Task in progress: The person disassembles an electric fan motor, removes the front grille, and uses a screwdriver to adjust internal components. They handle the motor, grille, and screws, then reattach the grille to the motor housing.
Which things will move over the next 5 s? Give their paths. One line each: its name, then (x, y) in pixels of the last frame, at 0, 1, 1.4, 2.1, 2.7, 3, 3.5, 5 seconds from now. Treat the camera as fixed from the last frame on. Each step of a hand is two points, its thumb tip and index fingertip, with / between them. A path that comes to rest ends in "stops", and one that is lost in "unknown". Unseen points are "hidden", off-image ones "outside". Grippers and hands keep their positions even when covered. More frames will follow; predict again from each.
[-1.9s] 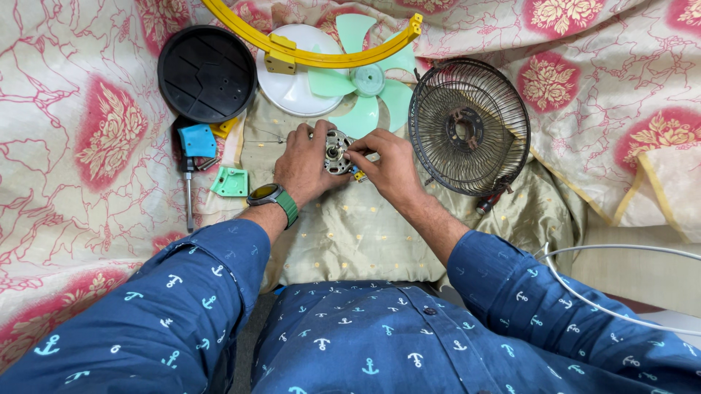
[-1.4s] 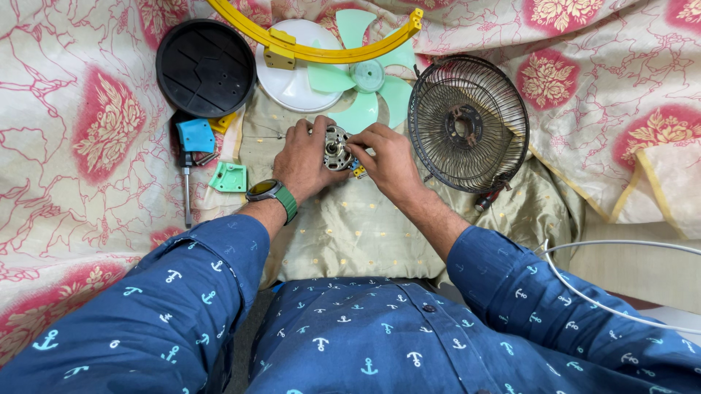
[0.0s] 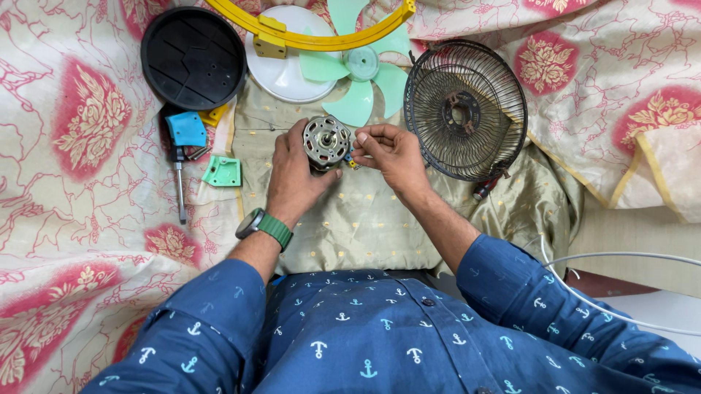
left hand: (338, 175)/(302, 118) (304, 192)/(293, 159) (301, 192)/(291, 161) (301, 193)/(291, 161) (299, 188)/(290, 155) (301, 187)/(291, 155) (301, 190)/(294, 160) (380, 176)/(387, 169)
right hand: (363, 136)/(358, 134) (373, 204)/(373, 197) (373, 205)/(371, 196) (413, 153)/(414, 156) (444, 183)/(420, 185) (406, 181)/(416, 171) (415, 192)/(423, 174) (423, 183)/(425, 173)

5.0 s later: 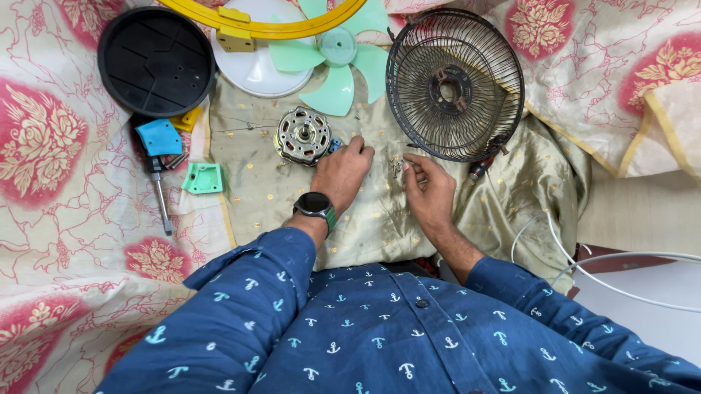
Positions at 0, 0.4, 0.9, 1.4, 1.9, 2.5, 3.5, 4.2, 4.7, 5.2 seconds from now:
small metal screw: hidden (379, 144) (369, 150) (352, 150) (321, 141) (312, 123) (312, 127) (324, 121) (332, 120) (325, 124)
left hand: (357, 164)/(364, 155) (371, 142)/(375, 133) (362, 147)/(362, 140) (269, 144)/(262, 138) (276, 145)/(261, 122) (273, 152)/(257, 126) (270, 147)/(258, 125) (320, 160)/(250, 111) (315, 165)/(272, 113) (318, 175)/(284, 110)
right hand: (404, 166)/(405, 155) (386, 153)/(383, 138) (374, 151)/(371, 142) (360, 151)/(358, 143) (329, 139)/(326, 132) (315, 123)/(314, 122) (315, 127)/(315, 127) (330, 116)/(329, 114) (340, 117)/(337, 114) (330, 125)/(329, 117)

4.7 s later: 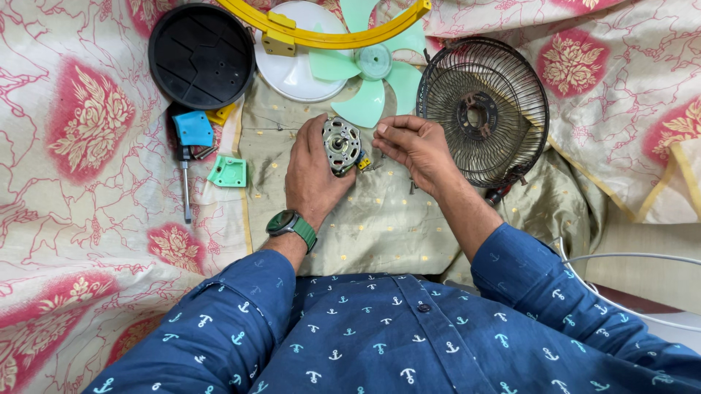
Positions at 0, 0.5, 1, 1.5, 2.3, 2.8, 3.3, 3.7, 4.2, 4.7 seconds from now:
small metal screw: (376, 130) (368, 133) (363, 131) (360, 132) (353, 130) hidden hidden hidden hidden hidden
left hand: (353, 170)/(323, 115) (353, 180)/(333, 114) (349, 181)/(317, 126) (347, 179)/(320, 129) (349, 145)/(347, 121) (357, 140)/(353, 125) (358, 139)/(355, 126) (358, 141)/(355, 128) (359, 138)/(360, 126) (361, 130)/(357, 124)
right hand: (384, 129)/(381, 126) (374, 134)/(372, 127) (370, 134)/(367, 126) (365, 136)/(363, 127) (360, 133)/(360, 123) (364, 130)/(362, 128) (363, 131)/(362, 132) (365, 132)/(364, 132) (367, 131)/(367, 130) (370, 128)/(369, 128)

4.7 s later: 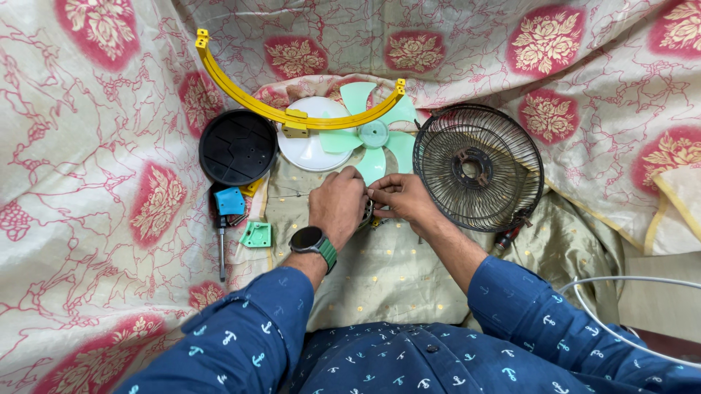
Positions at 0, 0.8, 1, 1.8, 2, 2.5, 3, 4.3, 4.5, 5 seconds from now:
round metal fan motor: (357, 208) (358, 208) (357, 210) (355, 215) (356, 214) (348, 213) stops
left hand: (362, 195)/(359, 190) (361, 197)/(356, 197) (363, 204)/(355, 198) (360, 203)/(355, 201) (361, 204)/(357, 203) (369, 229)/(328, 180) (356, 243)/(327, 201) stops
right hand: (371, 192)/(371, 192) (372, 201)/(370, 191) (370, 201)/(370, 194) (369, 205)/(368, 197) (369, 206)/(370, 198) (372, 206)/(371, 205) (368, 208)/(371, 206) (364, 205)/(367, 201) stops

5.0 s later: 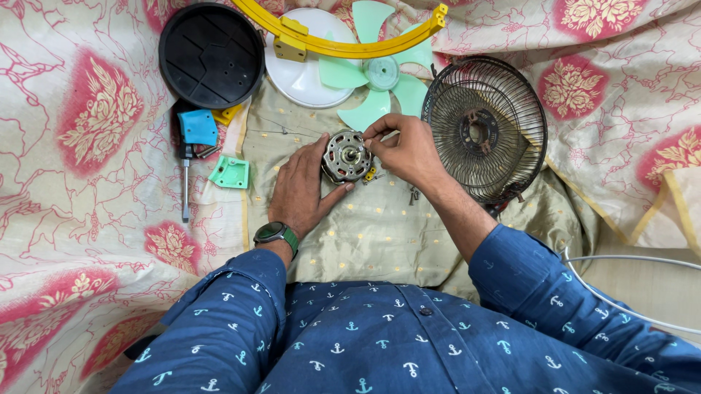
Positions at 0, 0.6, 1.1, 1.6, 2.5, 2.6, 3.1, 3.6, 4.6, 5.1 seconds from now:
round metal fan motor: (347, 156) (347, 157) (348, 157) (344, 142) stops
black wire fan grille with open mounting hub: (479, 130) (479, 130) (479, 130) (479, 130) (506, 98) (513, 82) (398, 114) (335, 139) (339, 147) (340, 145)
left hand: (352, 188)/(323, 133) (352, 188)/(323, 134) (352, 188)/(323, 134) (403, 125)/(389, 98) (463, 67)/(462, 49) (447, 52)/(445, 34) (352, 23)/(354, 4) (308, 43)/(304, 27) (269, 107)/(265, 106) (276, 95)/(265, 81)
right hand: (369, 143)/(370, 137) (364, 150)/(366, 140) (376, 145)/(376, 139) (428, 157)/(429, 169) (545, 187)/(484, 199) (556, 194)/(483, 184) (512, 123)/(450, 129) (395, 171)/(381, 190) (397, 174)/(375, 203) (391, 185)/(376, 203)

